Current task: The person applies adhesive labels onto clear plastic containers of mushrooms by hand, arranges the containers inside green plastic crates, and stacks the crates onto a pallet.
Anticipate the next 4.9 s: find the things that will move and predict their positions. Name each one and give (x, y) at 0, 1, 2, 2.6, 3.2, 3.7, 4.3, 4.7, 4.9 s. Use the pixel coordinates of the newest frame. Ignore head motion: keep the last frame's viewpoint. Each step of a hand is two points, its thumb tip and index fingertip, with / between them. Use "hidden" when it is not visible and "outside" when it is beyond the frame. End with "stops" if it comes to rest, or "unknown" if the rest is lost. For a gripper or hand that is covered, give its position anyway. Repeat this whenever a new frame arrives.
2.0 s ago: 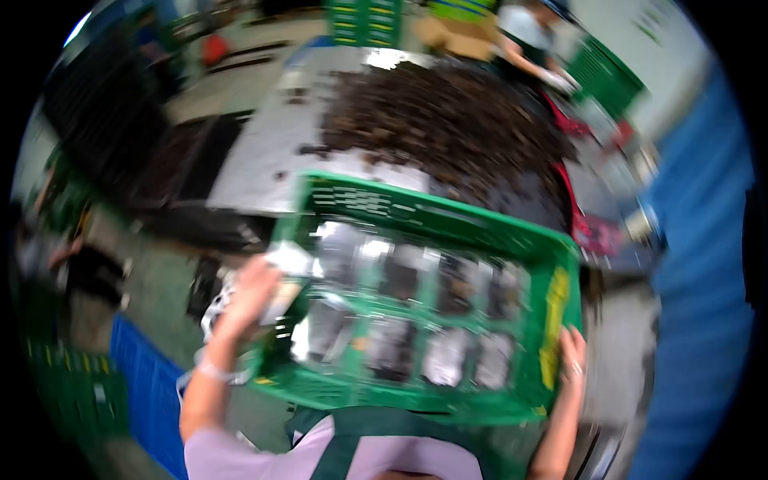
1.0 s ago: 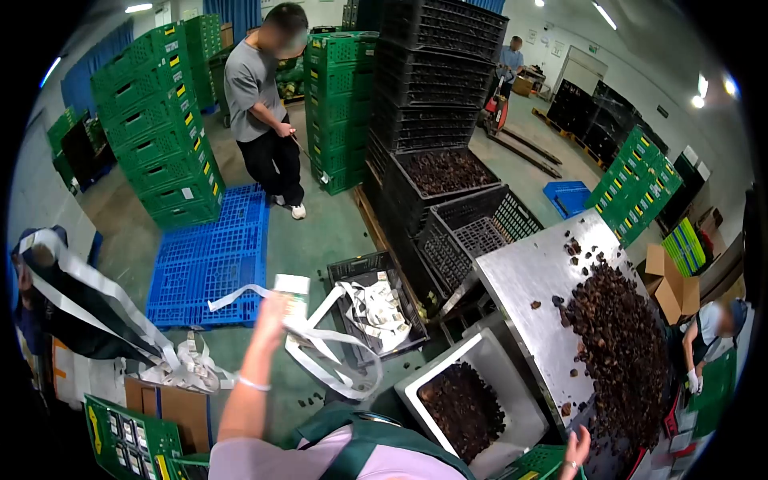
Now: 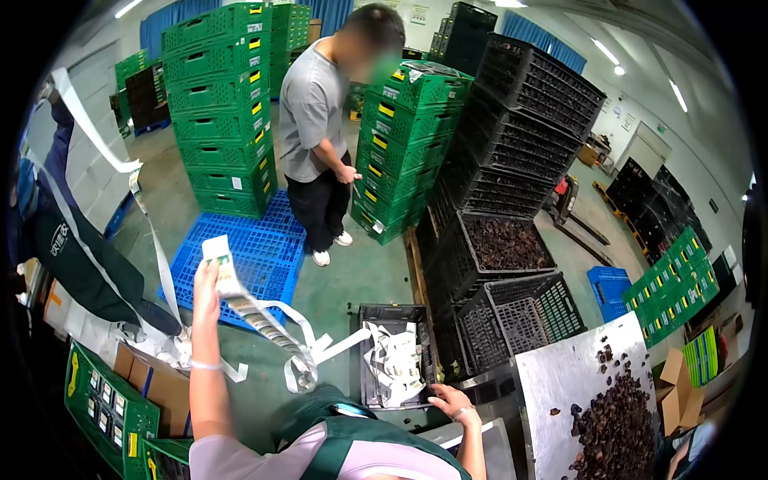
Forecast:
green plastic crate: (418, 82) (418, 82) (418, 82) (418, 82) (418, 82) (418, 82) (442, 201) (427, 195) (441, 206)
long strip of adhesive labels: (222, 266) (379, 202) (387, 196) (386, 149) (357, 94) (356, 79) (387, 74) hidden hidden
clear mushroom container: hidden hidden hidden hidden (392, 69) (392, 69) (464, 146) (434, 168) (444, 188)
left hand: (216, 260)/(221, 254) (380, 199)/(377, 195) (388, 192)/(386, 186) (384, 141)/(383, 132) (350, 82)/(350, 85) (350, 75)/(353, 77) (387, 70)/(390, 71) (380, 71)/(391, 70) (406, 79)/(413, 80)
right hand: (429, 400)/(435, 387) (393, 336)/(405, 330) (402, 413)/(413, 411) (426, 359)/(434, 354) (423, 104)/(419, 108) (422, 90)/(423, 93) (516, 176)/(516, 183) (487, 209)/(487, 216) (495, 239)/(494, 244)

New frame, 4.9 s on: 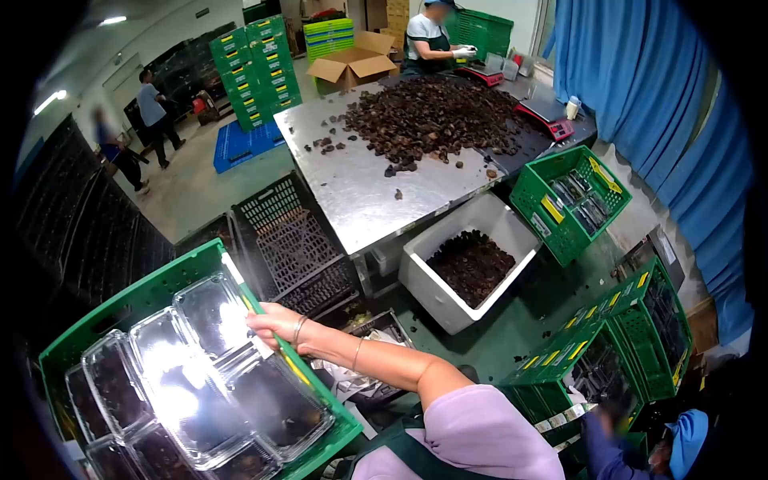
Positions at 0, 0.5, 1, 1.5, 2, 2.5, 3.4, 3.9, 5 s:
green plastic crate: (192, 378) (417, 310) (502, 256) (494, 244) (503, 242) stops
long strip of adhesive labels: hidden hidden (466, 312) (469, 284) (518, 281) (582, 201) (596, 202) (612, 219) (614, 188)
clear mushroom container: (198, 408) (470, 304) (541, 243) (534, 228) (526, 232) stops
white and green label: hidden hidden hidden hidden hidden (580, 188) (549, 193) stops
right hand: (245, 321)/(251, 320) (473, 235)/(476, 238) (550, 205)/(549, 209) (540, 199)/(541, 192) (533, 238)/(538, 217) (578, 180)/(577, 181) (594, 191)/(593, 192) (575, 182)/(570, 174) (612, 178)/(610, 181)

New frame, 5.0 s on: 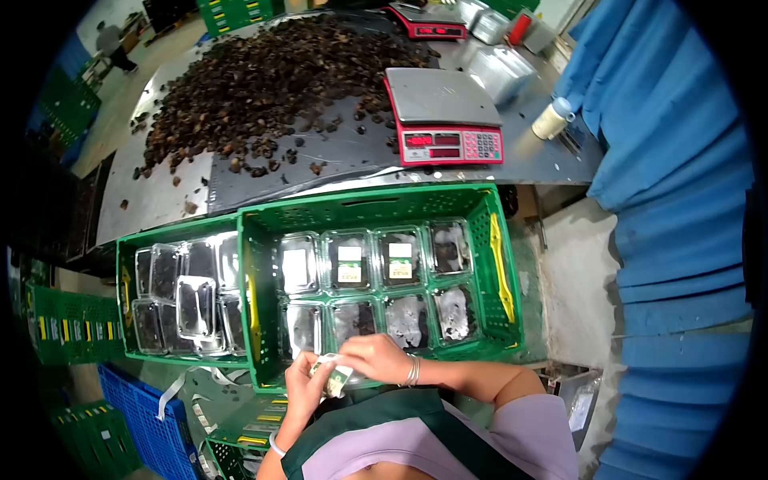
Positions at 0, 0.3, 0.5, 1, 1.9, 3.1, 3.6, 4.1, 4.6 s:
long strip of adhesive labels: (334, 376) (321, 400) (307, 416) (284, 418) (289, 406) (318, 416) (335, 393) (193, 424) (129, 389)
white and green label: hidden hidden hidden hidden hidden hidden (354, 353) (455, 308) (455, 308)
left hand: (331, 365)/(327, 364) (308, 412)/(304, 386) (300, 430)/(295, 414) (270, 410)/(267, 400) (289, 402)/(291, 395) (311, 415)/(312, 411) (335, 402)/(328, 387) (192, 424)/(180, 409) (115, 381)/(125, 387)
right hand: (344, 357)/(349, 355) (442, 245)/(446, 232) (434, 251)/(439, 231) (279, 406)/(281, 399) (290, 395)/(295, 389) (403, 319)/(406, 307) (370, 336)/(369, 332) (402, 258)/(406, 244) (168, 291)/(173, 268)

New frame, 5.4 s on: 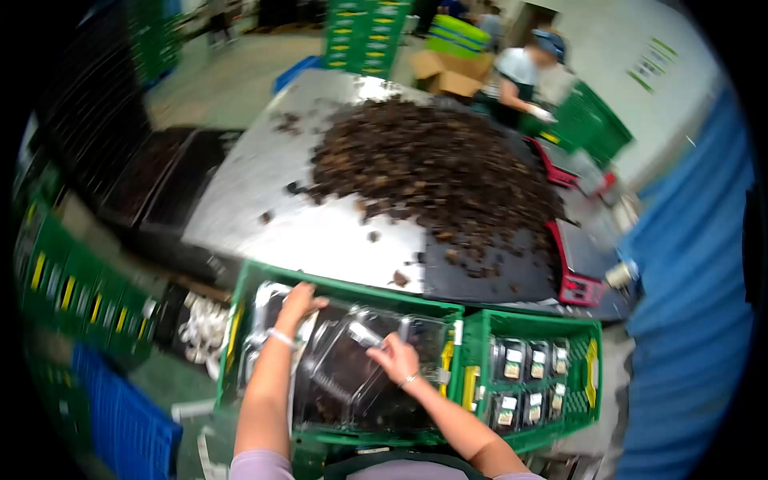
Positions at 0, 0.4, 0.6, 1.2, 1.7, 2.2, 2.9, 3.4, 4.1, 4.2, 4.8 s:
long strip of adhesive labels: (300, 336) (279, 371) (286, 379) (568, 438) (509, 442) (284, 453) (256, 400) (285, 428) (533, 474) (564, 454) (484, 467)
clear mushroom container: (346, 356) (409, 380) (515, 373) (576, 358) (570, 356) stops
clear mushroom container: hidden (400, 390) (492, 381) (551, 355) stops
clear mushroom container: (306, 326) (311, 314) (317, 326) (518, 407) (524, 357) stops
clear mushroom container: hidden hidden (291, 331) (484, 404) (492, 354) stops
clear mushroom container: hidden hidden hidden hidden (520, 375) (434, 365) (383, 335) (561, 347) (569, 404) stops
clear mushroom container: hidden hidden hidden hidden hidden hidden (384, 346) (553, 361) (551, 404) stops
clear mushroom container: hidden hidden hidden hidden (326, 331) (326, 331) (285, 310) (315, 387) (550, 423) (569, 422) (512, 410)
clear mushroom container: hidden hidden hidden hidden hidden hidden (289, 321) (308, 394) (482, 428) (529, 431) (485, 411)
left hand: (325, 304)/(315, 287) (307, 305)/(296, 287) (294, 325)/(282, 313) (578, 412)/(572, 394) (527, 426)/(523, 411) (277, 448)/(258, 438) (255, 329)/(243, 327) (307, 373)/(292, 362) (545, 436)/(535, 428) (576, 421)/(570, 410) (499, 458)/(488, 452)
right hand: (367, 352)/(387, 349) (469, 386)/(484, 372) (566, 387)/(579, 370) (587, 382)/(590, 374) (568, 398)/(571, 391) (410, 342)/(412, 324) (397, 323)/(415, 319) (608, 352)/(617, 346) (578, 381)/(584, 365) (585, 384)/(590, 372) (503, 423)/(501, 396)

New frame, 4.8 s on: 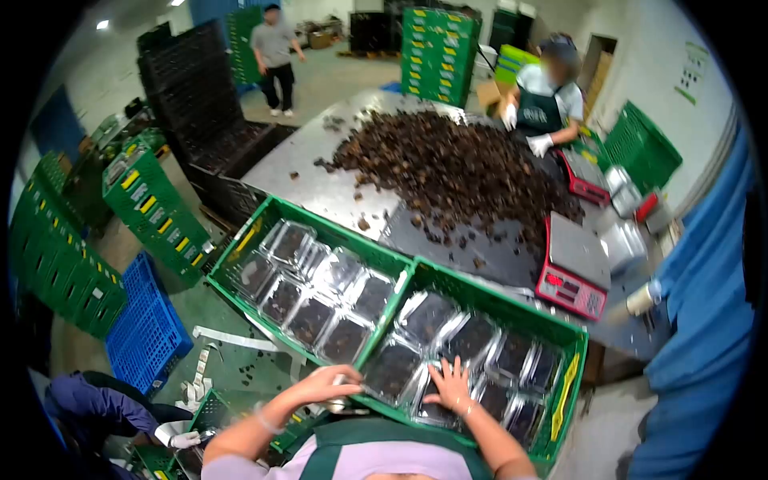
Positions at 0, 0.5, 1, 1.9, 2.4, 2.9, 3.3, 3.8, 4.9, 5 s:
long strip of adhesive labels: (340, 390) (341, 360) (350, 371) (380, 419) (406, 419) (421, 410) (422, 425) (432, 417) (412, 416) (406, 418)
white and green label: hidden hidden (360, 367) (425, 317) stops
left hand: (358, 390)/(356, 381) (341, 356)/(347, 349) (346, 374)/(344, 372) (373, 423)/(378, 405) (411, 416)/(415, 406) (426, 398)/(426, 393) (427, 408)/(425, 405) (432, 400)/(431, 397) (404, 422)/(407, 417) (399, 427)/(405, 417)
right hand: (423, 401)/(430, 368) (355, 351)/(358, 351) (369, 356)/(372, 358) (456, 352)/(470, 324) (470, 337)/(480, 329) (434, 403)/(438, 398) (505, 347)/(506, 349) (489, 362)/(489, 363) (508, 352)/(522, 344) (510, 358)/(525, 337)

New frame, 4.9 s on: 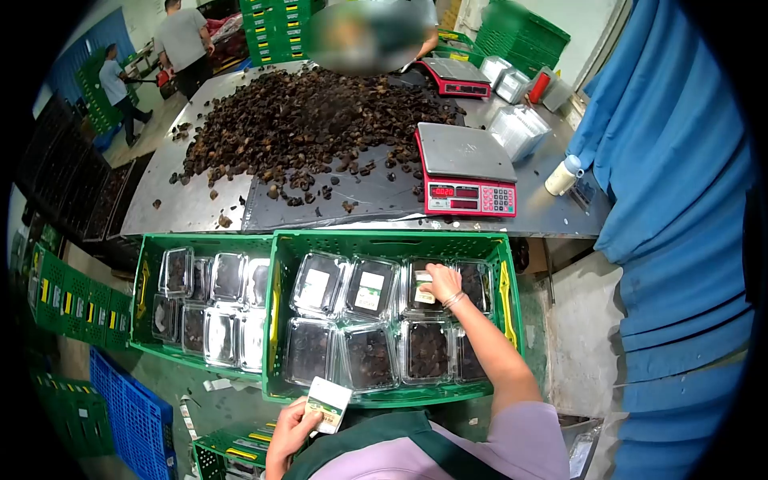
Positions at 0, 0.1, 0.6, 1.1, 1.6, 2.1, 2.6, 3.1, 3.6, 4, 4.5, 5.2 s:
long strip of adhesive labels: (326, 404) (323, 408) (312, 397) (336, 412) (330, 420) (304, 425) (299, 423) (306, 421) (327, 394) (354, 407) (351, 410) (274, 402)
white and green label: hidden hidden hidden (371, 326) (466, 284) (475, 288) stops
white and green label: hidden hidden hidden hidden hidden hidden hidden hidden hidden (373, 370) (429, 347) (429, 347)
left hand: (321, 413)/(324, 407) (319, 421)/(323, 407) (310, 398)/(308, 398) (340, 413)/(335, 396) (321, 412)/(323, 403) (298, 424)/(299, 417) (296, 409)/(300, 400) (302, 423)/(305, 412) (324, 404)/(321, 399) (356, 402)/(352, 391) (344, 404)/(349, 397) (269, 408)/(273, 391)
right hand: (419, 288)/(431, 274) (426, 292)/(433, 264) (320, 379)/(326, 376) (392, 309)/(393, 309) (450, 284)/(452, 261) (298, 353)/(304, 344) (303, 406)/(311, 402) (361, 330)/(370, 323) (337, 398)/(339, 387) (391, 346)/(393, 349) (393, 373)/(394, 352) (480, 345)/(490, 318)

